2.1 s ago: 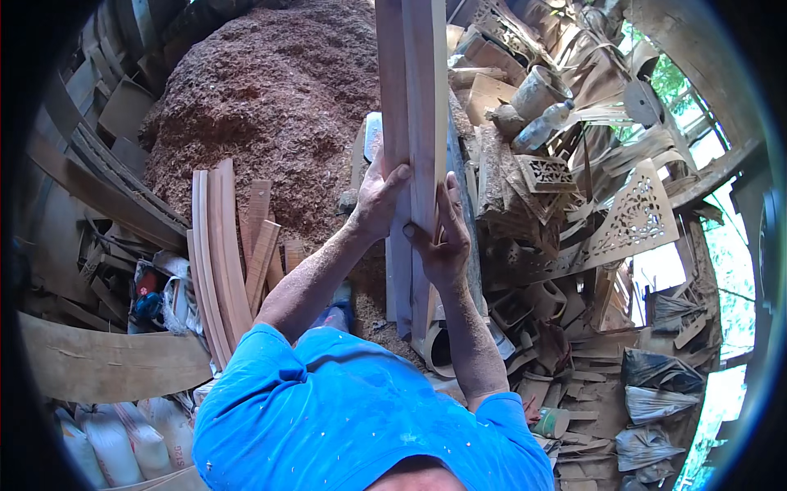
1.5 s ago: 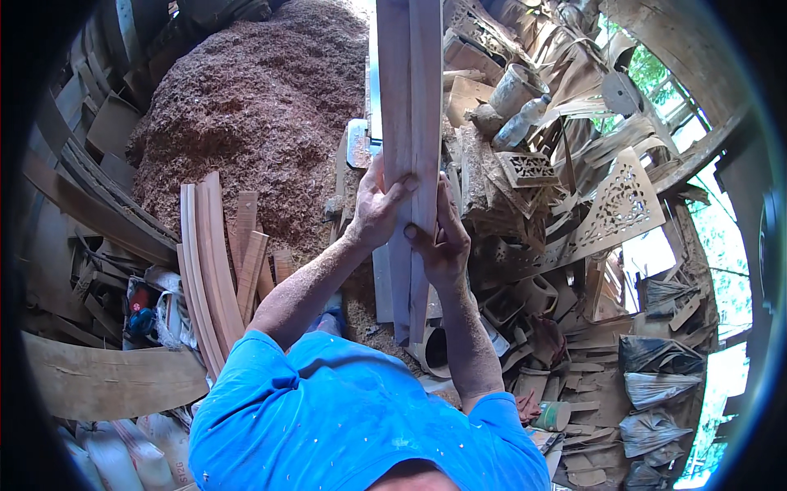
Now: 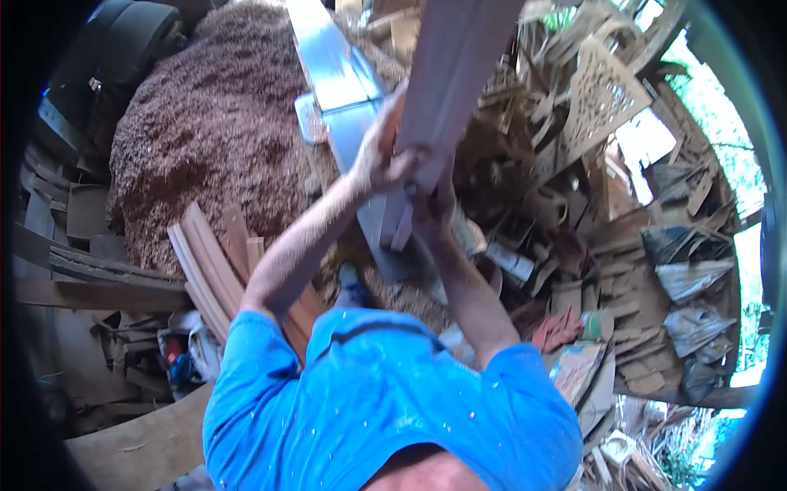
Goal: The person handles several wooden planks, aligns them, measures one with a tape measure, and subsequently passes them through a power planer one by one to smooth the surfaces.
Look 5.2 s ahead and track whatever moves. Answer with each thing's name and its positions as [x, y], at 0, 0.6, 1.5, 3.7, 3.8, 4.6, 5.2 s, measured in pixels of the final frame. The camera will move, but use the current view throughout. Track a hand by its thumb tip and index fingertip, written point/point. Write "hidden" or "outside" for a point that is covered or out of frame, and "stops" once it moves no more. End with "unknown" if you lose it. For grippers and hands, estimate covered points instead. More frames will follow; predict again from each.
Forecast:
long wooden plank: [428, 86] [404, 120] [380, 126] [396, 100] [393, 94] [441, 96] [364, 124]
long wooden plank: [457, 92] [431, 119] hidden [439, 111] [437, 108] [496, 145] [562, 217]
left hand: [426, 156]/[407, 93] [439, 144]/[380, 93] [372, 151]/[320, 108] [429, 145]/[343, 92] [434, 144]/[349, 92] [451, 130]/[451, 90] [382, 127]/[372, 111]
right hand: [412, 184]/[442, 147] [431, 178]/[438, 138] [400, 204]/[415, 173] [415, 221]/[448, 173] [414, 217]/[459, 161] [437, 198]/[493, 132] [589, 226]/[561, 176]

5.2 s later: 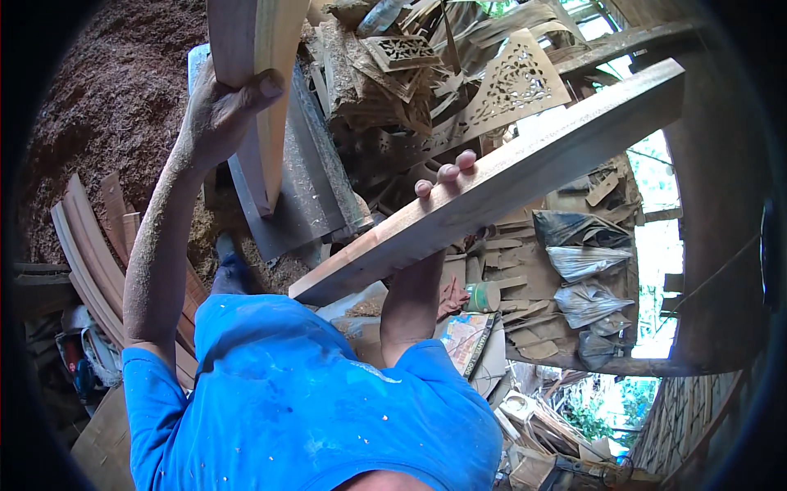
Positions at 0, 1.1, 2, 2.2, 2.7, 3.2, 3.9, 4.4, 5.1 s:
long wooden plank: [256, 74] [276, 40] [489, 160] [454, 142] [452, 166] [373, 70] [300, 15] [306, 27] [296, 46]
long wooden plank: [473, 203] [514, 199] [521, 272] [469, 271] [484, 255] [414, 102] [338, 20] [342, 35] [333, 64]
left hand: [277, 78]/[268, 60] [262, 55]/[279, 44] [460, 246]/[485, 98] [421, 228]/[435, 65] [401, 265]/[402, 91] [363, 151]/[338, 2] [307, 42]/outside [312, 57]/outside [317, 52]/outside
right hand: [502, 214]/[479, 159] [593, 160]/[595, 154] [519, 238]/[511, 218] [459, 234]/[459, 196] [385, 197]/[397, 130] [322, 140]/[322, 109] [262, 146]/[326, 71] [267, 159]/[328, 82] [268, 151]/[332, 76]

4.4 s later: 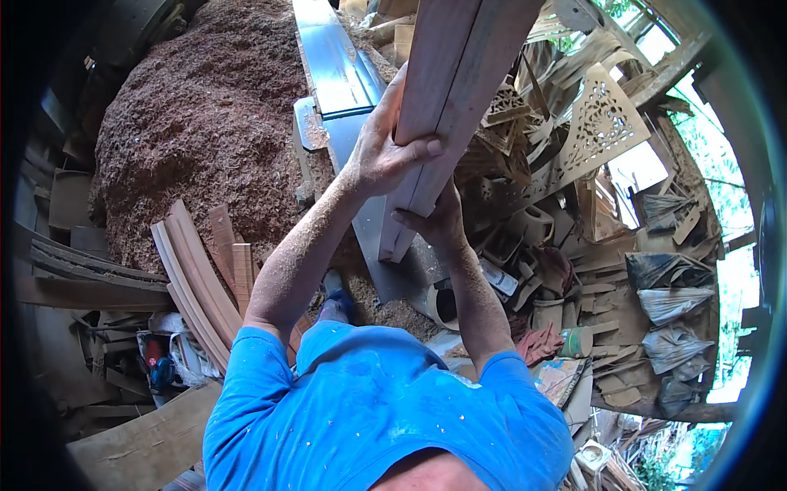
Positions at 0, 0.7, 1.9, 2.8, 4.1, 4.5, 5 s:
long wooden plank: [424, 104] [419, 123] [457, 127] [289, 132] [434, 123] [386, 103] [235, 153]
long wooden plank: [457, 113] [454, 140] [486, 138] [258, 179] [454, 138] [342, 125] [223, 189]
left hand: [448, 149]/[417, 67] [448, 140]/[427, 60] [488, 169]/[433, 67] [265, 223]/[259, 160] [459, 150]/[437, 103] [342, 154]/[330, 116] [188, 206]/[213, 135]
right hand: [397, 218]/[444, 148] [398, 211]/[448, 144] [406, 218]/[445, 156] [349, 261]/[365, 201] [414, 213]/[464, 177] [383, 227]/[421, 189] [373, 262]/[390, 233]

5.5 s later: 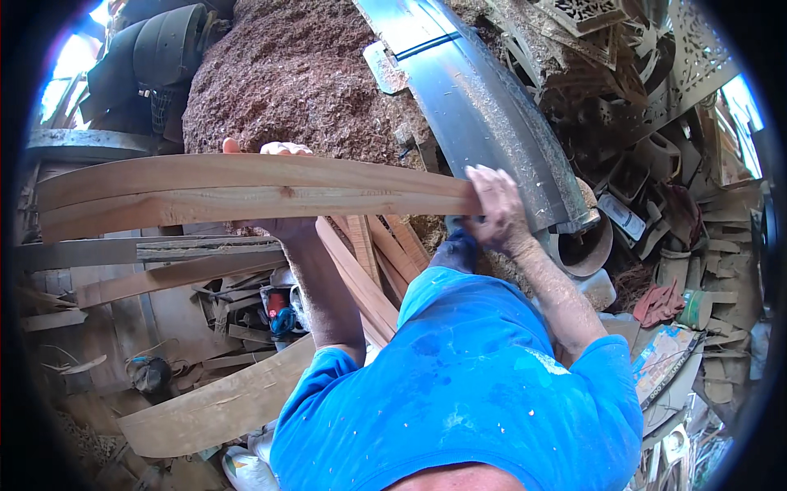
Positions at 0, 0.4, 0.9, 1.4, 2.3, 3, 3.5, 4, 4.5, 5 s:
long wooden plank: [277, 172] [271, 170] [246, 185] [390, 149] [503, 191] [508, 194] [510, 194] [520, 202] stops
long wooden plank: [277, 203] [275, 203] [247, 215] [380, 168] [496, 201] [500, 206] [502, 206] [513, 213] stops
left hand: [234, 226]/[231, 147] [250, 233]/[242, 146] [278, 227]/[265, 166] [366, 176]/[377, 150] [471, 197]/[493, 166] [471, 195]/[494, 162] [483, 200]/[498, 174] [480, 197]/[502, 169] [489, 209]/[511, 179] [488, 208]/[511, 178]
right hand: [454, 219]/[468, 168] [346, 214]/[343, 151] [357, 231]/[349, 173] [436, 207]/[448, 168] [502, 221]/[519, 190] [523, 239]/[540, 195] [527, 237]/[540, 193] [578, 302]/[605, 265] [598, 312]/[615, 286] [567, 278]/[589, 255]

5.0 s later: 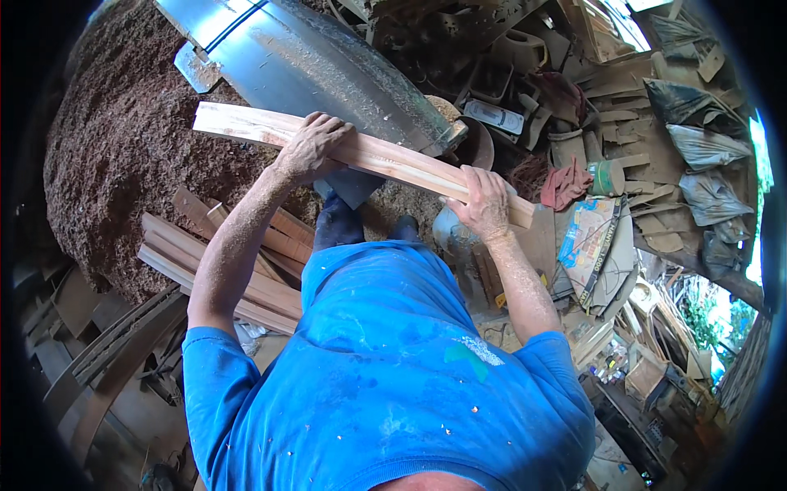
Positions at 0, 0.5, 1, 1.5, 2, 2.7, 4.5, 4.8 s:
long wooden plank: [375, 149] [359, 145] [298, 115] hidden hidden hidden hidden hidden
long wooden plank: [371, 162] [356, 160] [295, 137] [183, 76] [226, 46] [109, 30] outside outside
left hand: [338, 166]/[352, 124] [344, 167]/[355, 126] [288, 146]/[233, 121] [103, 57]/[119, 28] [195, 5]/outside [138, 104]/[125, 67] unknown
right hand: [453, 201]/[468, 170] [382, 187]/[383, 135] [359, 160]/[362, 108] [223, 121]/[244, 20] [257, 115]/[286, 13] [250, 143]/[282, 31] [301, 98]/[318, 36] [356, 44]/[359, 5]

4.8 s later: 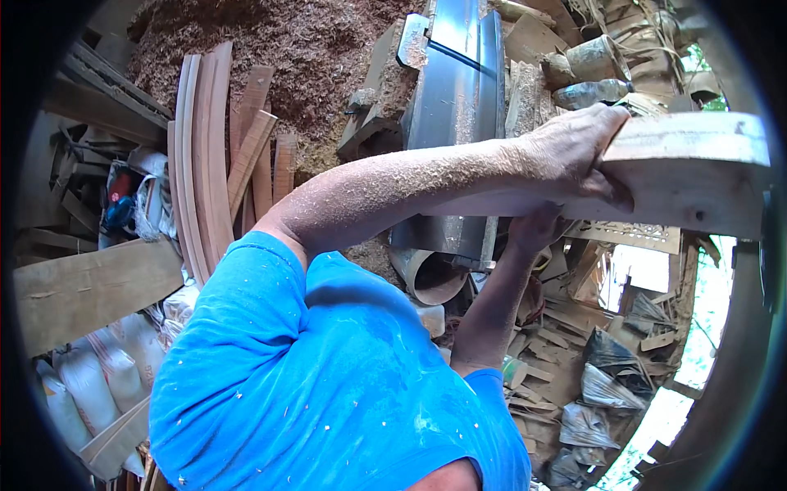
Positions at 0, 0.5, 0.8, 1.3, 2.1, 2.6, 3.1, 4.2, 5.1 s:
long wooden plank: [639, 129] [554, 148] [560, 154] [605, 116] [452, 9] [374, 31] [309, 93] [430, 103] [440, 250]
long wooden plank: [633, 172] [554, 184] [562, 190] [601, 162] [399, 30] [332, 58] [276, 142] [410, 123] [430, 254]
left hand: [617, 212]/[628, 122] [505, 205]/[515, 112] [476, 213]/[480, 156] [560, 211]/[571, 96] [354, 64]/[385, 11] [285, 53]/[381, 3] [353, 17]/[426, 27] outside [384, 150]/[374, 163]
right hand: [547, 197]/[558, 178] [520, 187]/[558, 183] [520, 189]/[551, 186] [536, 185]/[565, 172] [405, 161]/[508, 132] [389, 199]/[439, 185] [389, 205]/[434, 193] [397, 176]/[474, 146] [417, 274]/[452, 256]

